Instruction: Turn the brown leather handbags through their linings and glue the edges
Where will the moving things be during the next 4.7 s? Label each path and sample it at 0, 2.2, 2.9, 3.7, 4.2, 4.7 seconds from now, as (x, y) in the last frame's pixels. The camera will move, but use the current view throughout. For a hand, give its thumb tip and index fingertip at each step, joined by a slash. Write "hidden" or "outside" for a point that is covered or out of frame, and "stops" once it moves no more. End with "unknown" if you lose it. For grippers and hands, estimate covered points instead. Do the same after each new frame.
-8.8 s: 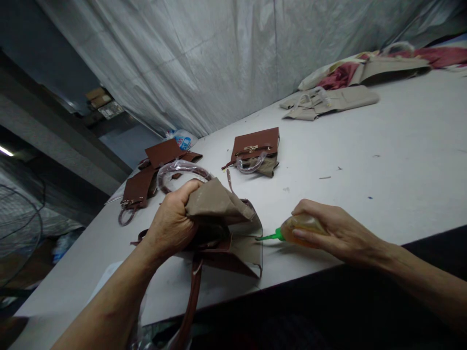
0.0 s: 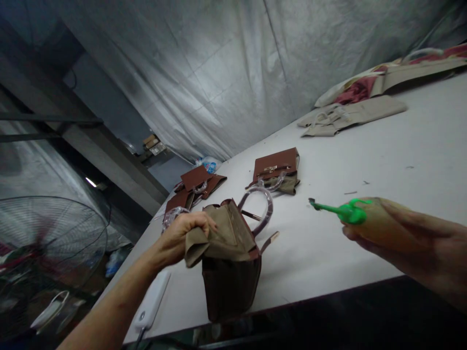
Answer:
brown leather handbag: (230, 262) hidden (215, 252) (215, 248) (252, 265) (266, 271)
glue bottle with green nozzle: (379, 226) (250, 259) (255, 272) (345, 245) (364, 237) (361, 224)
right hand: (381, 210)/(361, 207) (248, 242)/(242, 244) (252, 252)/(243, 250) (337, 229)/(325, 220) (361, 227)/(350, 221) (357, 215)/(355, 212)

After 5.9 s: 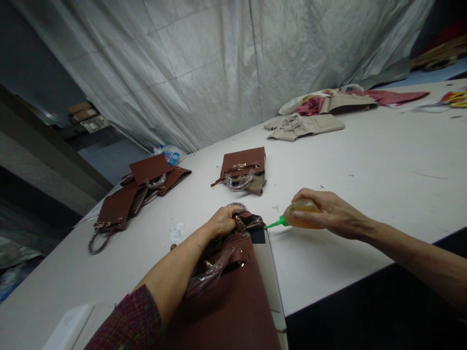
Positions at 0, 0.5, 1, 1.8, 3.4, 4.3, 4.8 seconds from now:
brown leather handbag: (230, 292) (231, 292) (230, 293) (229, 302) (228, 308) (219, 295) (218, 296)
glue bottle with green nozzle: (303, 215) (304, 217) (302, 216) (318, 249) (341, 303) (314, 259) (306, 248)
left hand: (249, 221)/(251, 220) (248, 222)/(249, 222) (248, 222)/(249, 222) (249, 223)/(250, 222) (249, 218)/(248, 219) (206, 254)/(221, 238) (205, 261)/(216, 246)
right hand: (294, 214)/(296, 211) (292, 215)/(294, 213) (293, 216)/(294, 214) (308, 248)/(306, 244) (340, 307)/(332, 297) (307, 261)/(302, 249) (298, 245)/(301, 242)

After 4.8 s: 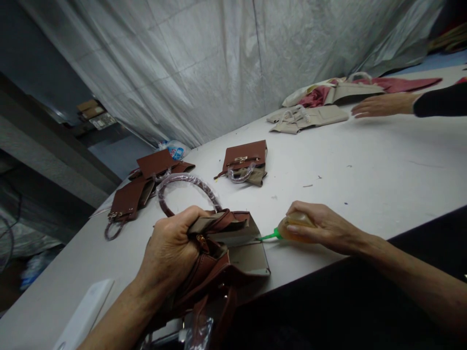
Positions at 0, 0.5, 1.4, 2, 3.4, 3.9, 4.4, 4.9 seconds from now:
brown leather handbag: (217, 261) (215, 263) (213, 269) (212, 272) (208, 277) (209, 278) (210, 280) (211, 283)
glue bottle with green nozzle: (296, 227) (297, 228) (302, 239) (294, 241) (297, 249) (295, 250) (297, 250) (301, 255)
right hand: (288, 225)/(292, 223) (290, 226)/(292, 225) (294, 237)/(294, 233) (284, 236)/(286, 232) (289, 250)/(290, 247) (288, 249)/(290, 246) (290, 248)/(293, 248) (294, 253)/(295, 252)

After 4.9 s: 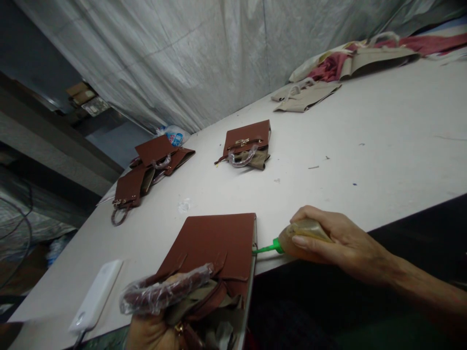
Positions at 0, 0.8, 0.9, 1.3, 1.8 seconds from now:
brown leather handbag: (209, 267) (209, 270) (209, 275) (205, 283) (208, 279)
glue bottle with green nozzle: (303, 240) (304, 258) (311, 284) (310, 297) hidden
left hand: (199, 295)/(195, 273) (203, 301)/(206, 271) (201, 306)/(209, 269) (209, 303)/(215, 273) (208, 315)/(217, 278)
right hand: (295, 238)/(297, 237) (298, 265)/(302, 262) (299, 278)/(303, 275) (301, 304)/(305, 300) unknown

